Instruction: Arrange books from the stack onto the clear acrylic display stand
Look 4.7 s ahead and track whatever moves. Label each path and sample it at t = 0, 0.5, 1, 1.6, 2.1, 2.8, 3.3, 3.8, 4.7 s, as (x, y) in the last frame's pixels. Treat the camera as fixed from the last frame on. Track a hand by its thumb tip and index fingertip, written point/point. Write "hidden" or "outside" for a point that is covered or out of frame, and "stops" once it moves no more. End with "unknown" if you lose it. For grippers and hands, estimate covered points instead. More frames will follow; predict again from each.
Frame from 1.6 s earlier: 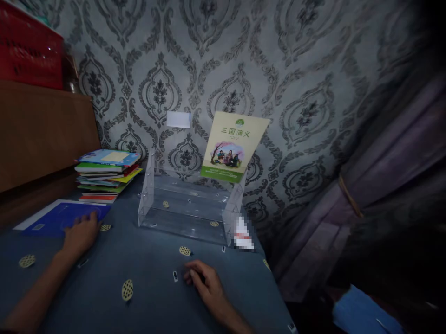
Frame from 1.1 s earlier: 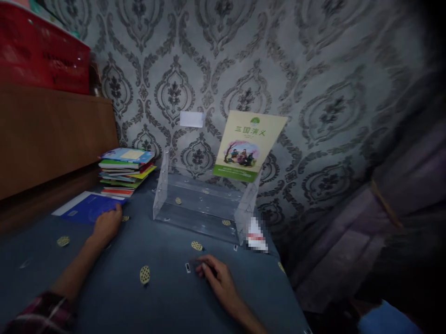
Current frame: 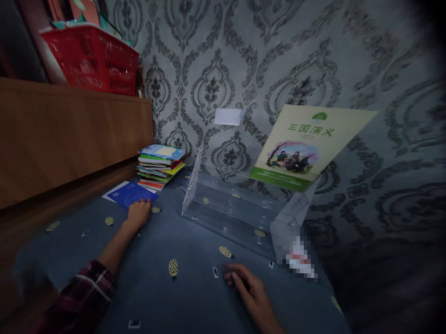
light blue fairy tale book: (162, 151) (162, 151) (162, 151) (157, 153) (153, 157) (148, 163) (146, 174) (139, 189) (146, 214)
left hand: (145, 206)/(148, 204) (170, 172)/(171, 164) (175, 160)/(175, 159) (158, 166)/(161, 157) (145, 168)/(155, 159) (147, 178)/(153, 166) (142, 194)/(148, 180) (134, 209)/(143, 195) (143, 231)/(156, 223)

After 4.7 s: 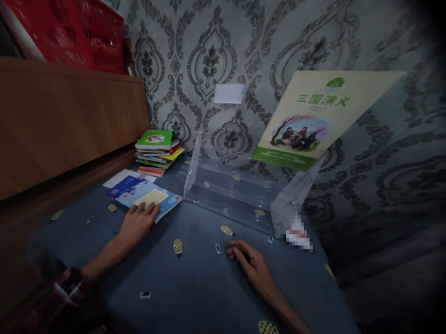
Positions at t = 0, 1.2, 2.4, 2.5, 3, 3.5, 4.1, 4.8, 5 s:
light blue fairy tale book: (148, 200) (167, 236) (167, 233) (170, 234) (204, 251) (218, 262) (218, 261) stops
left hand: (146, 216)/(159, 208) (140, 190)/(132, 182) (153, 208)/(157, 199) (154, 210)/(158, 201) (180, 228)/(182, 214) (190, 228)/(195, 214) (193, 221)/(198, 218) (192, 212)/(197, 213) (192, 209)/(196, 211)
right hand: (232, 246)/(225, 246) (229, 250)/(223, 249) (229, 250)/(221, 247) (232, 248)/(224, 245) (244, 244)/(236, 238) (230, 257)/(222, 249) (190, 275)/(183, 265) (182, 259)/(176, 245) (187, 244)/(184, 231)

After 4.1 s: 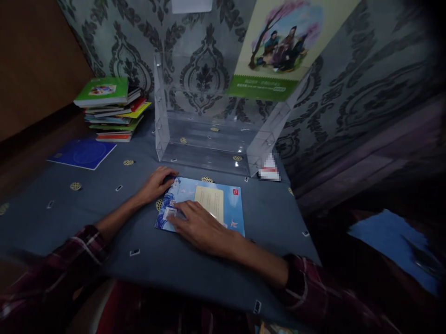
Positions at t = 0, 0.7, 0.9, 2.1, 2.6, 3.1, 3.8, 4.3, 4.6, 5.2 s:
light blue fairy tale book: (202, 208) (202, 205) (201, 206) (200, 208) (200, 209) (200, 208) (199, 205) (201, 208) (200, 207) (208, 197)
left hand: (174, 179)/(178, 175) (170, 171)/(177, 171) (169, 168)/(176, 169) (172, 183)/(178, 180) (176, 186)/(180, 181) (209, 192)/(214, 183) (234, 236)/(245, 228) (231, 251)/(245, 234) (226, 238)/(237, 228) (201, 145)/(198, 158)
right hand: (177, 225)/(169, 219) (168, 215)/(160, 205) (171, 201)/(166, 191) (194, 194)/(196, 184) (232, 198)/(229, 189) (241, 196)/(233, 189) (242, 195)/(233, 189) (241, 197)/(234, 188) (239, 197)/(231, 189) (245, 209)/(229, 192)

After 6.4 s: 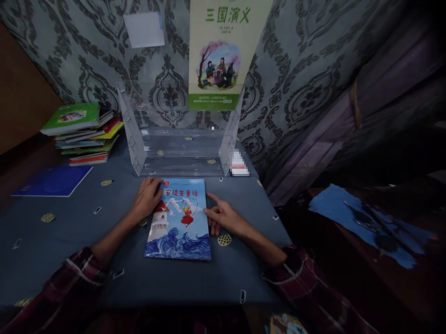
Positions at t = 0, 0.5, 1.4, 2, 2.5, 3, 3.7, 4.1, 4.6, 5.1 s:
light blue fairy tale book: (179, 216) (179, 216) (180, 216) (179, 217) (179, 216) (180, 213) (181, 205) stops
left hand: (162, 188)/(164, 183) (162, 189)/(166, 183) (159, 190)/(162, 178) (159, 189)/(164, 179) (176, 193)/(179, 186) (196, 257)/(204, 235) (194, 215)/(201, 205) (195, 202)/(202, 194) (194, 226)/(209, 228) (183, 233)/(210, 244)
right hand: (199, 211)/(202, 194) (206, 201)/(201, 190) (161, 198)/(159, 187) (188, 198)/(186, 185) (200, 191)/(194, 180) (198, 193)/(191, 184) (202, 185)/(194, 179) (201, 185)/(194, 179) stops

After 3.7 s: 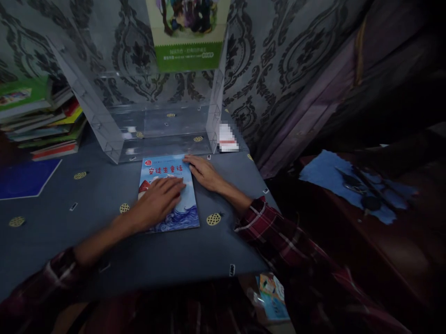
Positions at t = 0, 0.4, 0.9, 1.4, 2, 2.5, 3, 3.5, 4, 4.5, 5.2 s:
light blue fairy tale book: (167, 191) (167, 191) (167, 190) (167, 189) (167, 190) (168, 192) (165, 194) (135, 198) stops
left hand: (180, 200)/(188, 188) (182, 186)/(189, 177) (181, 211)/(198, 211) (171, 219)/(199, 227) (153, 224)/(180, 230) (131, 230)/(150, 230) (200, 236)/(201, 214) (154, 226)/(146, 231) (171, 197)/(165, 195) (168, 195)/(165, 193) (166, 195)/(164, 196)
right hand: (188, 167)/(179, 161) (188, 167)/(179, 162) (186, 170)/(179, 163) (186, 170)/(179, 163) (186, 172)/(179, 164) (186, 172)/(179, 164) (186, 173)/(179, 165) (182, 180)/(173, 176) (184, 179)/(174, 175) (186, 177)/(175, 172) (187, 175)/(177, 170)

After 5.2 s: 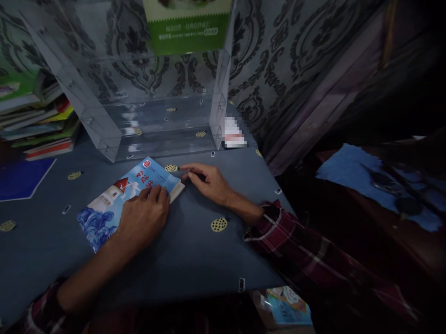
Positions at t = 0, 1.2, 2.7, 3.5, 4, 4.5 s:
light blue fairy tale book: (131, 201) (144, 208) (164, 192) (165, 189) (161, 193) (163, 194)
left hand: (164, 196)/(163, 197) (122, 205)/(125, 193) (185, 234)/(186, 216) (185, 232)/(187, 217) (172, 223)/(180, 208) (184, 187)/(186, 165)
right hand: (188, 173)/(177, 168) (179, 189)/(171, 183) (187, 177)/(179, 170) (185, 179)/(178, 171) (183, 216)/(177, 194) (189, 223)/(180, 204)

